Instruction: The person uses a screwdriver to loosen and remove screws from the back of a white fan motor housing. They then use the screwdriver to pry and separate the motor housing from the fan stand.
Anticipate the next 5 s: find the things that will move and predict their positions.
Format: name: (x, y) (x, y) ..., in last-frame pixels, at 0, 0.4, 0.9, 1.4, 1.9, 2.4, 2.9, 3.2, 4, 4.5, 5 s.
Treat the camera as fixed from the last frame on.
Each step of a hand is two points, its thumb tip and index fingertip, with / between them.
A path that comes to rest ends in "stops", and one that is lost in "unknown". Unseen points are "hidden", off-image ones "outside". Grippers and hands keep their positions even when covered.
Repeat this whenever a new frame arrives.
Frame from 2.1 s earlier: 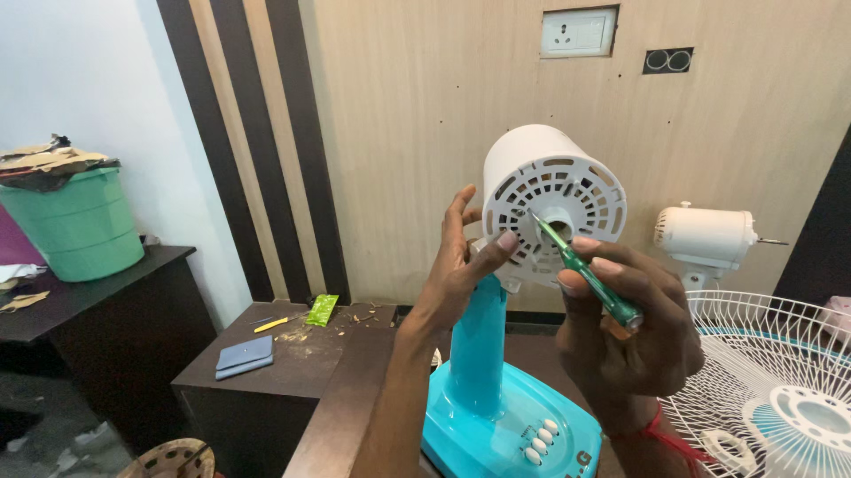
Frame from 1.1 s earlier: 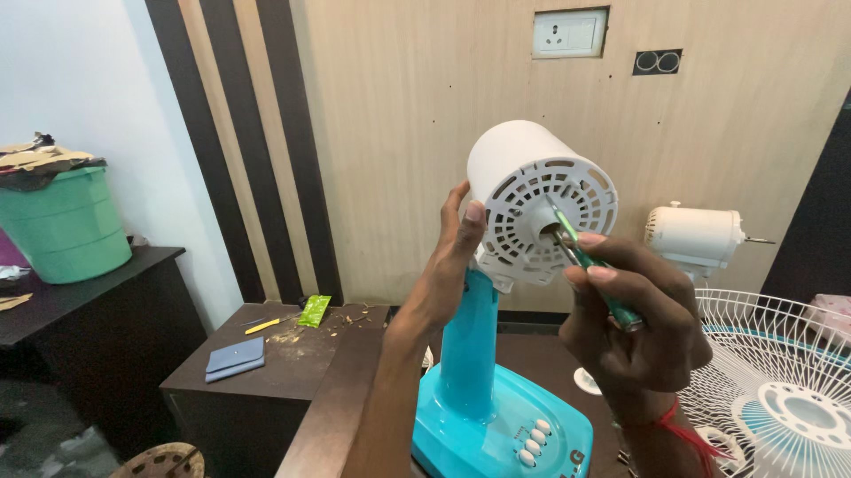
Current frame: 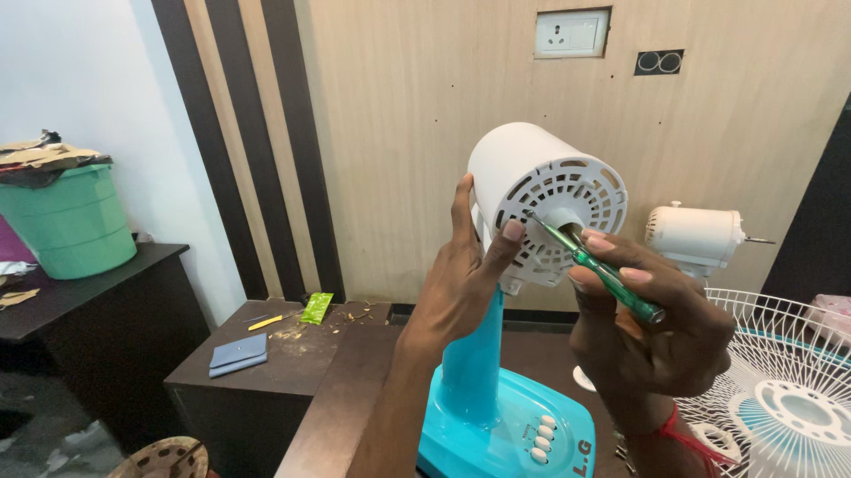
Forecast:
green-handled screwdriver: (597, 268) (593, 265) (579, 258) (580, 248) (581, 252) (588, 255) (592, 256) (590, 260) (587, 256) stops
right hand: (582, 273)/(622, 263) (579, 277)/(649, 268) (560, 276)/(607, 264) (585, 260)/(610, 253) (569, 266)/(611, 256) (587, 276)/(655, 262) (598, 276)/(662, 280) (594, 286)/(656, 281) (593, 275)/(652, 270) (586, 278)/(639, 272) (578, 280)/(636, 291)

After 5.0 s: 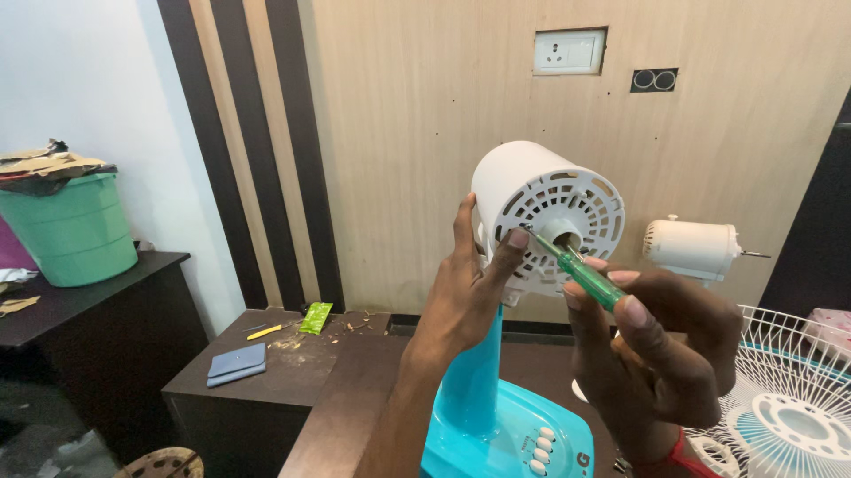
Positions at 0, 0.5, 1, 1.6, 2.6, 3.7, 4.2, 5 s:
right hand: (576, 292)/(631, 303) (571, 301)/(643, 305) (580, 303)/(639, 300) (594, 294)/(653, 307) (583, 289)/(654, 294) (601, 284)/(672, 300) (598, 286)/(664, 294) (603, 286)/(665, 290)

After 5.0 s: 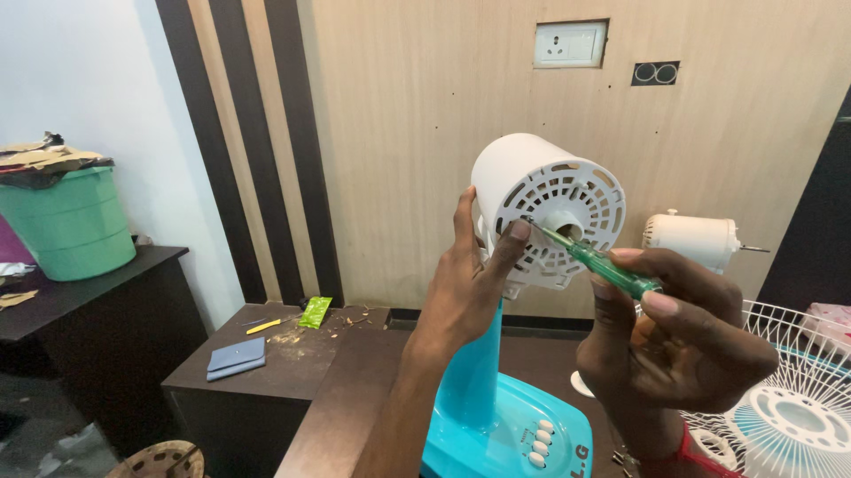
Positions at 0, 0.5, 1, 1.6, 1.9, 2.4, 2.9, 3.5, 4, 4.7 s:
left hand: (524, 229)/(465, 190) (531, 232)/(462, 187) (535, 236)/(463, 171) (534, 236)/(522, 208) (532, 236)/(522, 213) stops
right hand: (604, 278)/(667, 282) (576, 280)/(629, 287) (570, 284)/(624, 283) (577, 286)/(616, 281) (589, 282)/(643, 277) (588, 277)/(642, 279) (584, 277)/(632, 271) (588, 276)/(645, 272) (573, 279)/(619, 280) (595, 276)/(640, 271)

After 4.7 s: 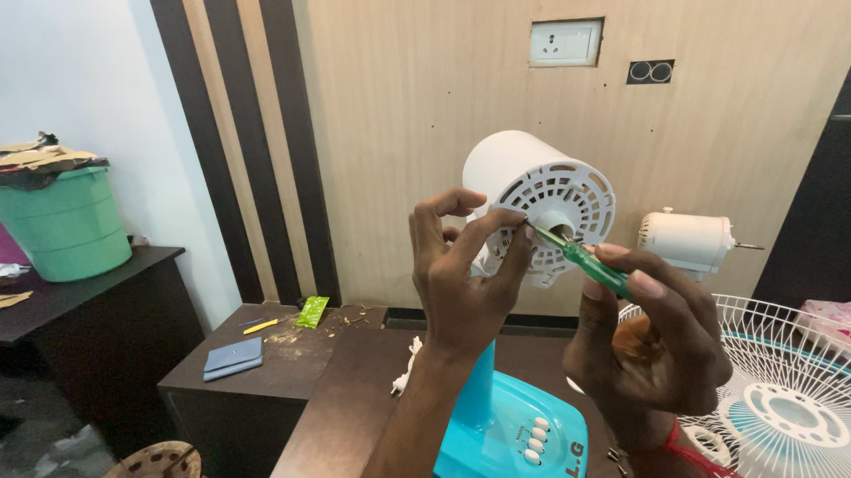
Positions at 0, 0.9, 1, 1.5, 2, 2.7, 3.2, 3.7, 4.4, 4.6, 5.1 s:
green-handled screwdriver: (582, 259) (571, 257) (572, 257) (573, 260) (586, 259) (585, 266) (580, 266) (563, 265) (553, 263) (580, 261) (666, 251)
small metal screw: (528, 222) (527, 220) (527, 219) (531, 220) (533, 219) (533, 224) (524, 220) (521, 220) (513, 218) (504, 212) (525, 214)
left hand: (528, 234)/(516, 216) (529, 233)/(518, 214) (529, 234)/(518, 216) (528, 233)/(524, 211) (534, 230)/(522, 212) (535, 229)/(507, 215) (523, 221)/(503, 211) (517, 223)/(507, 215) (505, 214)/(495, 209) (501, 212)/(493, 207) (521, 216)/(514, 210)
right hand: (590, 275)/(635, 269) (567, 279)/(599, 279) (575, 275)/(609, 275) (562, 281)/(612, 280) (599, 277)/(645, 275) (586, 283)/(650, 287) (577, 281)/(635, 282) (560, 280)/(606, 278) (554, 278)/(602, 273) (592, 268)/(650, 258) (699, 194)/(700, 169)

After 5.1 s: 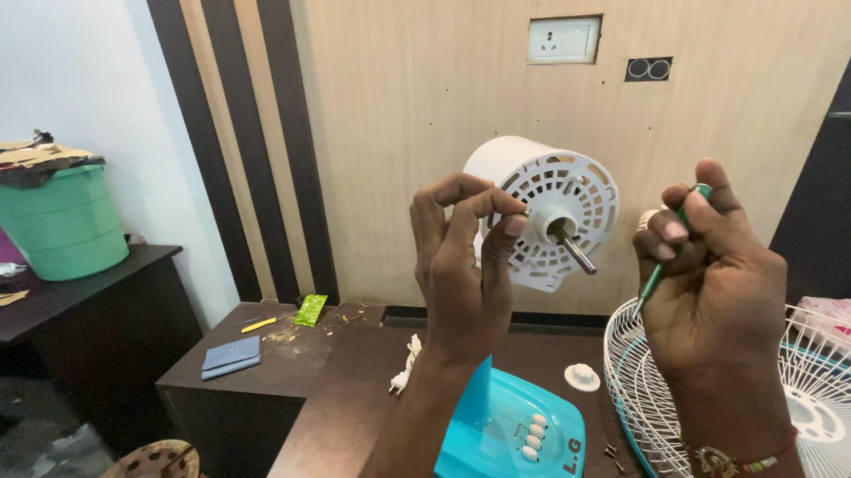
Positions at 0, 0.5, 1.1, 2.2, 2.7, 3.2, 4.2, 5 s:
green-handled screwdriver: (668, 250) (694, 264) (703, 256) (684, 386) (644, 424) (662, 420) (699, 413) (727, 274)
small metal screw: (527, 212) (562, 222) (618, 258) hidden hidden hidden hidden hidden
left hand: (523, 214)/(515, 207) (555, 223)/(544, 219) (609, 265)/(602, 250) (594, 253)/(556, 180) (594, 252)/(558, 184) (595, 254)/(557, 183) (591, 254)/(554, 178) (583, 258)/(536, 172)
right hand: (701, 192)/(702, 167) (600, 243)/(588, 222) (639, 253)/(629, 247) (633, 387)/(630, 375) (626, 437)/(618, 425) (630, 477)/(625, 459) (659, 431)/(653, 389) (703, 253)/(696, 245)

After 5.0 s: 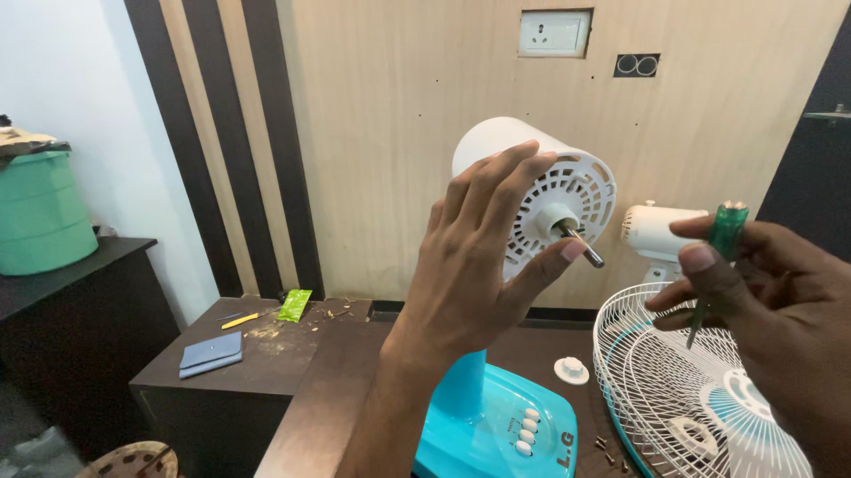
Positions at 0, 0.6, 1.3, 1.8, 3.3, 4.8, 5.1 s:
green-handled screwdriver: (715, 266) (702, 215) (722, 198) (647, 208) (627, 335) (609, 334) (609, 299)
white fan motor housing on turquoise stand: (535, 194) (544, 196) (548, 201) (549, 204) (542, 201) stops
left hand: (582, 249)/(536, 161) (554, 255)/(541, 154) (577, 275)/(521, 141) (556, 290)/(512, 143) (560, 278)/(458, 154) (546, 283)/(459, 163) (544, 282)/(462, 167)
right hand: (694, 245)/(686, 238) (675, 189)/(673, 173) (750, 172)/(697, 180) (663, 220)/(654, 203) (617, 338)/(619, 319) (594, 334)/(601, 320) (629, 314)/(606, 296)

